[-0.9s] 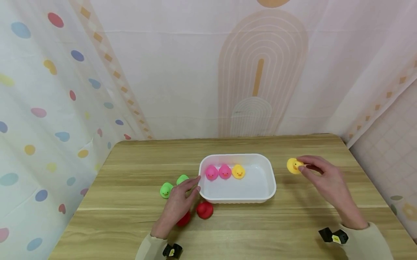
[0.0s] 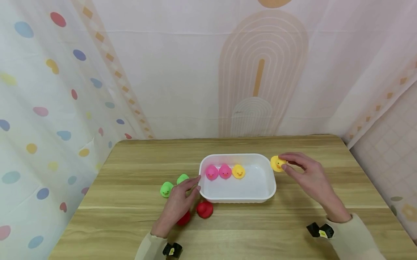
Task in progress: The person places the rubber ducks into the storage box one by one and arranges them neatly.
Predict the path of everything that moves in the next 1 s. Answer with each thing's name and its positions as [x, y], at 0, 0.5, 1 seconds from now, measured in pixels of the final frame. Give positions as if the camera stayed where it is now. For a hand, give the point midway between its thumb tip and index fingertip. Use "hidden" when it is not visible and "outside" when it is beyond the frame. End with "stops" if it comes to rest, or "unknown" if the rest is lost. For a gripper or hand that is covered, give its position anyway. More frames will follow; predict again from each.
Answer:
yellow rubber duck: [278, 163] [268, 163] [262, 165]
right hand: [269, 162] [259, 162] [252, 163]

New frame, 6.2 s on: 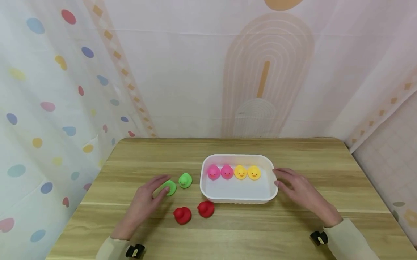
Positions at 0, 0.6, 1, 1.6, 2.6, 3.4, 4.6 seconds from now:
green rubber duck: [169, 188] [169, 188] [169, 188] [169, 188] [182, 183] [206, 182] [215, 188]
left hand: [161, 182] [160, 184] [161, 186] [160, 187] [172, 183] [196, 183] [206, 187]

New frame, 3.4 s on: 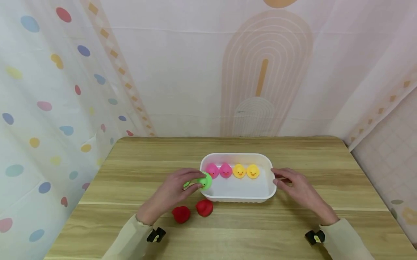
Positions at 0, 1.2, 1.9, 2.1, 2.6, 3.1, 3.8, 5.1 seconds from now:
green rubber duck: [205, 181] [213, 187] stops
left hand: [194, 182] [204, 186] [206, 187] [206, 185] [194, 178] [180, 177] [175, 177] [176, 178]

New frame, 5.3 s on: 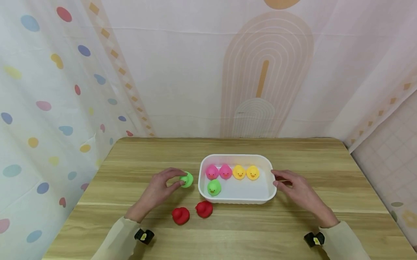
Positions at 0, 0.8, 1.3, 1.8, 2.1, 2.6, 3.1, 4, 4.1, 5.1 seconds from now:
green rubber duck: [186, 180] [194, 181] [202, 181] [208, 180] [211, 180] [217, 181] [222, 184] [225, 187] stops
left hand: [177, 178] [185, 181] [191, 180] [198, 180] [202, 180] [208, 182] [213, 183] [218, 187] [219, 187] [221, 189]

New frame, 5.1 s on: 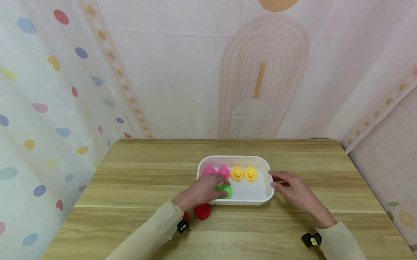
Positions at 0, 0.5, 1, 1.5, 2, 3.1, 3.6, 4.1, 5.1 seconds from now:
red rubber duck: [184, 217] [184, 217] [184, 217] [184, 217] [184, 217] [178, 219] [178, 216] [181, 211] [197, 200]
left hand: [219, 190] [209, 184] [194, 186] [183, 194] [177, 205] [169, 215] [171, 213] [173, 208] [188, 200]

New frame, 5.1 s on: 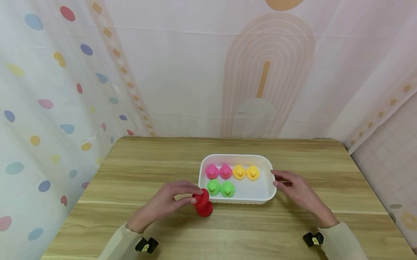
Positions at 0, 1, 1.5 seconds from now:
red rubber duck: [201, 197] [221, 190] [230, 186]
left hand: [190, 198] [212, 190] [223, 186]

